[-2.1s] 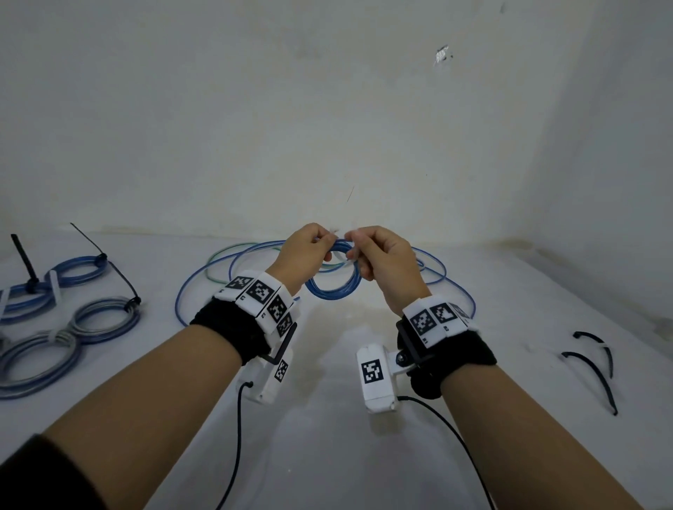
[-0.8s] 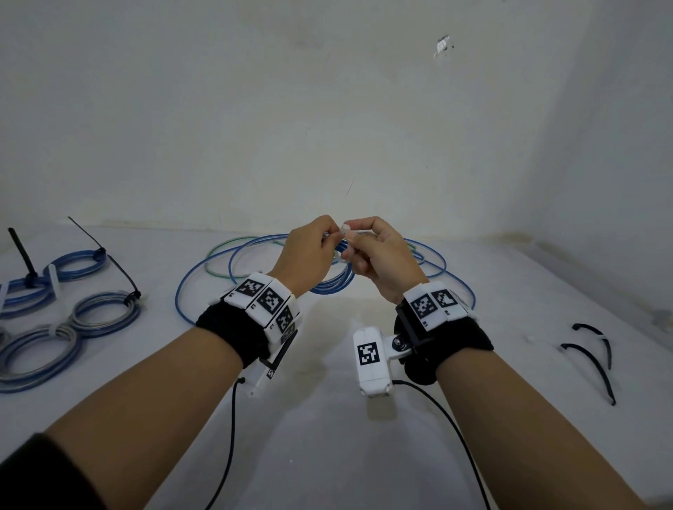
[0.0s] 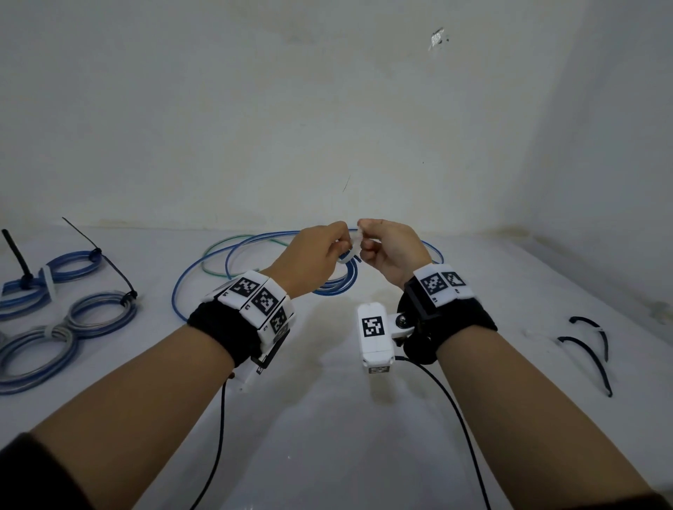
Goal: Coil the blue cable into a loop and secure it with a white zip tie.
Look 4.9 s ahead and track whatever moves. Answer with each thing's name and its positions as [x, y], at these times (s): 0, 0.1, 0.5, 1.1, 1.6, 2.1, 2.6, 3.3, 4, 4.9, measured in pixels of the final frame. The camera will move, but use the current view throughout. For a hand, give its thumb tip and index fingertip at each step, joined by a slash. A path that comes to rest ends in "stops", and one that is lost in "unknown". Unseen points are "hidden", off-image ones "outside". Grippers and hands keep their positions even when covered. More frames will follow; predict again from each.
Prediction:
blue cable coil: [333, 269] [337, 276] [336, 279] [342, 282] [343, 282] [344, 285] [307, 248] [99, 264] outside outside
white zip tie: [353, 242] [360, 240] [353, 248] [356, 244] [357, 249] [359, 247] [302, 217] [85, 232] outside outside
left hand: [341, 239]/[340, 248] [345, 241]/[343, 253] [343, 239]/[348, 244] [347, 238]/[349, 248] [349, 242]/[350, 252] [349, 247]/[350, 256] [289, 207]/[290, 214] [87, 217]/[103, 232] outside outside
right hand: [362, 226]/[360, 227] [372, 223]/[368, 223] [360, 225]/[361, 230] [360, 222]/[356, 234] [358, 238]/[353, 242] [356, 243]/[356, 246] [322, 212]/[314, 225] [117, 251]/[70, 232] outside [51, 279]/[54, 286]

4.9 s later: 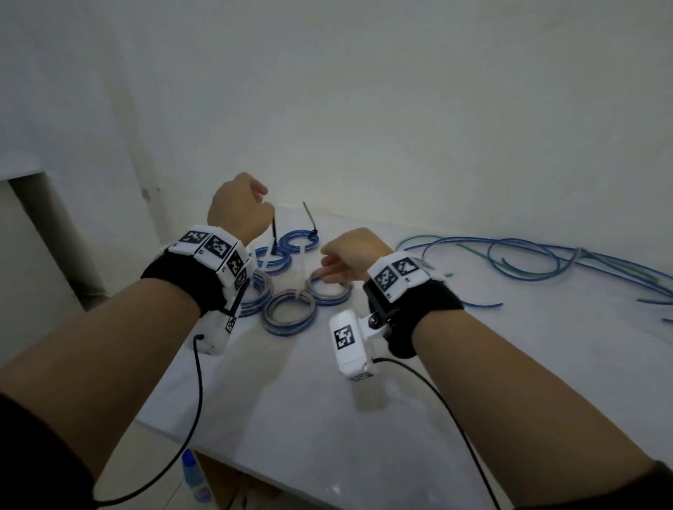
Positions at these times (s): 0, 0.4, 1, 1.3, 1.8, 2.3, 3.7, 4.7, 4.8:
long blue cable: [489, 244] [489, 244] [507, 244] [493, 258] [515, 244] [550, 226] [515, 249] [527, 249] [529, 260]
left hand: [262, 203]/[263, 190] [428, 229]/[432, 231] [485, 267]/[482, 275] [522, 212]/[540, 224] [512, 196]/[502, 185] [554, 221]/[568, 236] [525, 198]/[508, 206] [511, 200]/[523, 221] [526, 226]/[539, 244]
right hand: [321, 253]/[324, 260] [491, 280]/[487, 277] [493, 271]/[494, 269] [542, 248]/[526, 224] [561, 241]/[540, 239] [635, 201]/[627, 200] [584, 278]/[593, 273] [620, 255]/[607, 261] [645, 252]/[638, 247]

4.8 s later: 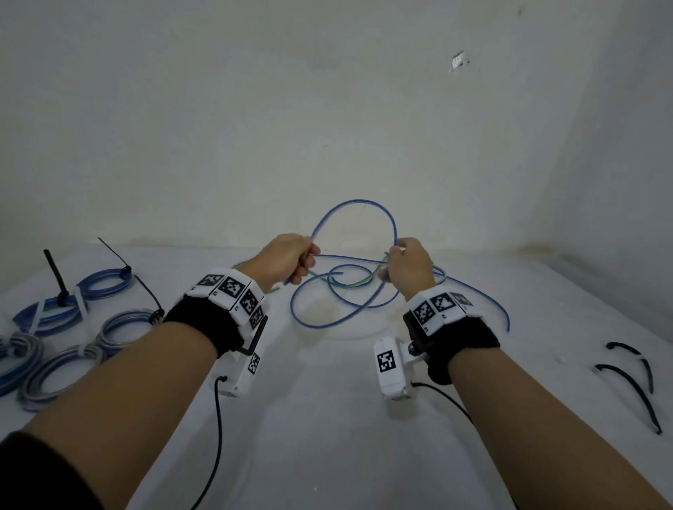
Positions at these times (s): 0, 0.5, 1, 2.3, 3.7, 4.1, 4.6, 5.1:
long blue cable: [347, 263] [333, 289] [326, 256] [328, 244] [335, 277] [325, 279] [330, 225] [320, 202]
left hand: [306, 238]/[314, 253] [334, 246]/[341, 269] [313, 215]/[329, 237] [326, 217]/[335, 221] [349, 261]/[341, 285] [335, 240]/[326, 270] [305, 195]/[309, 210] [308, 177]/[315, 188]
right hand: [392, 247]/[392, 244] [360, 250]/[361, 230] [346, 257]/[345, 270] [340, 272]/[334, 267] [356, 261]/[353, 271] [359, 246]/[359, 271] [370, 253]/[378, 239] [367, 260]/[366, 252]

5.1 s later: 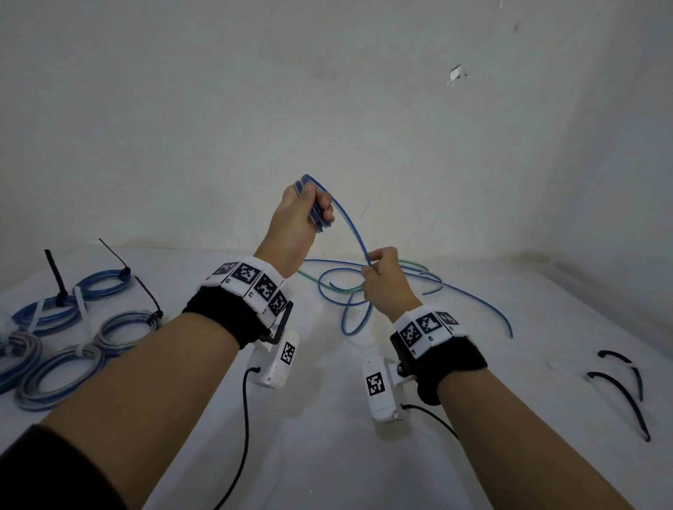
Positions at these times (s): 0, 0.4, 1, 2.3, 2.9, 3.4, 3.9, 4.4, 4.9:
long blue cable: [320, 208] [330, 229] [347, 263] [323, 230] [334, 241] [348, 262] [356, 285] [358, 298] [360, 295]
left hand: [309, 183]/[315, 195] [338, 230]/[339, 235] [346, 240]/[352, 260] [297, 206]/[309, 213] [312, 212]/[334, 222] [332, 216]/[350, 241] [343, 249]/[355, 261] [352, 261]/[362, 277] [357, 254]/[357, 269]
right hand: [365, 265]/[364, 258] [350, 267]/[354, 259] [365, 246]/[360, 252] [359, 281]/[346, 268] [345, 275]/[346, 278] [369, 249]/[377, 242] [360, 256]/[366, 249] [366, 258]/[366, 262] [366, 268]/[378, 265]

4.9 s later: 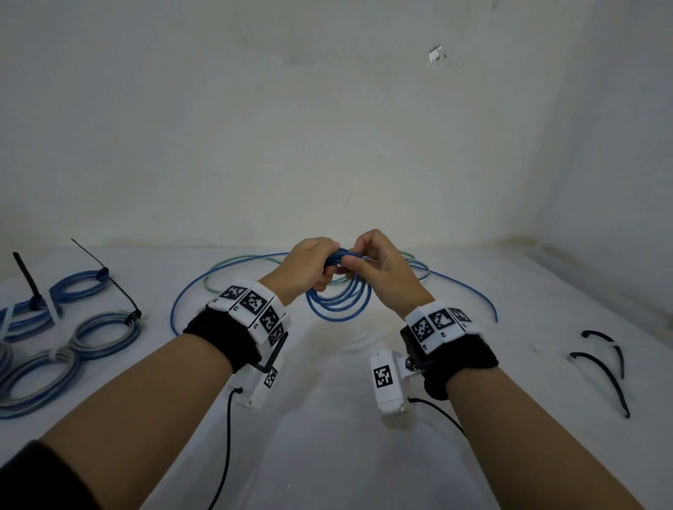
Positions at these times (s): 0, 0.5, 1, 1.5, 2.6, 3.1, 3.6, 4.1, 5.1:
long blue cable: [339, 285] [354, 275] [364, 274] [362, 275] [476, 281] [559, 309] [534, 293] [484, 274] [338, 267]
white zip tie: [539, 349] [539, 349] [539, 349] [539, 349] [539, 349] [539, 349] [550, 352] [524, 281] [357, 225]
left hand: [335, 244]/[333, 259] [339, 236]/[352, 259] [347, 233]/[361, 255] [358, 232]/[368, 255] [466, 238]/[476, 256] [558, 269]/[565, 291] [526, 256]/[533, 277] [471, 240]/[482, 260] [330, 234]/[336, 248]
right hand: [344, 257]/[356, 254] [359, 249]/[374, 249] [373, 244]/[383, 233] [374, 248]/[375, 244] [497, 248]/[502, 250] [586, 276]/[588, 281] [580, 369]/[602, 364] [538, 279]/[522, 273] [365, 227]/[348, 242]

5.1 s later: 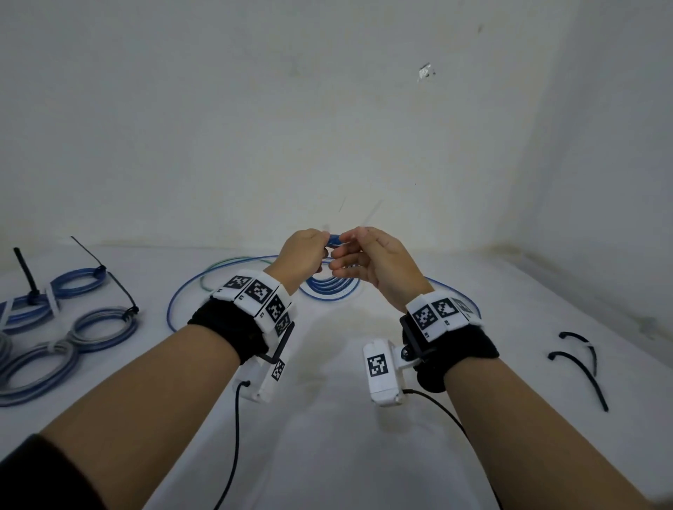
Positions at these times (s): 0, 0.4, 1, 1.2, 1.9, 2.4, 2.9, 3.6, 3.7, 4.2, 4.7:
long blue cable: [330, 266] [329, 262] [331, 266] [330, 268] [332, 268] [334, 267] [337, 273] [339, 289] [337, 290] [342, 292] [345, 289]
white zip tie: [349, 227] [336, 234] [338, 242] [337, 243] [338, 242] [341, 240] [348, 255] [356, 255] [355, 258] [361, 256] [360, 253]
left hand: [324, 235]/[329, 248] [323, 225]/[331, 241] [333, 225]/[339, 239] [331, 226]/[337, 240] [327, 235]/[339, 238] [327, 236]/[336, 240] [334, 246]/[341, 251] [344, 250]/[349, 262] [342, 249]/[347, 260] [351, 251]/[362, 255] [350, 245]/[356, 251]
right hand: [356, 228]/[340, 242] [354, 221]/[345, 232] [342, 230]/[343, 240] [342, 234]/[343, 243] [341, 234]/[342, 244] [345, 238]/[339, 234] [350, 246]/[346, 247] [360, 233]/[362, 242] [359, 237]/[360, 243] [375, 235]/[375, 238] [366, 236]/[364, 243]

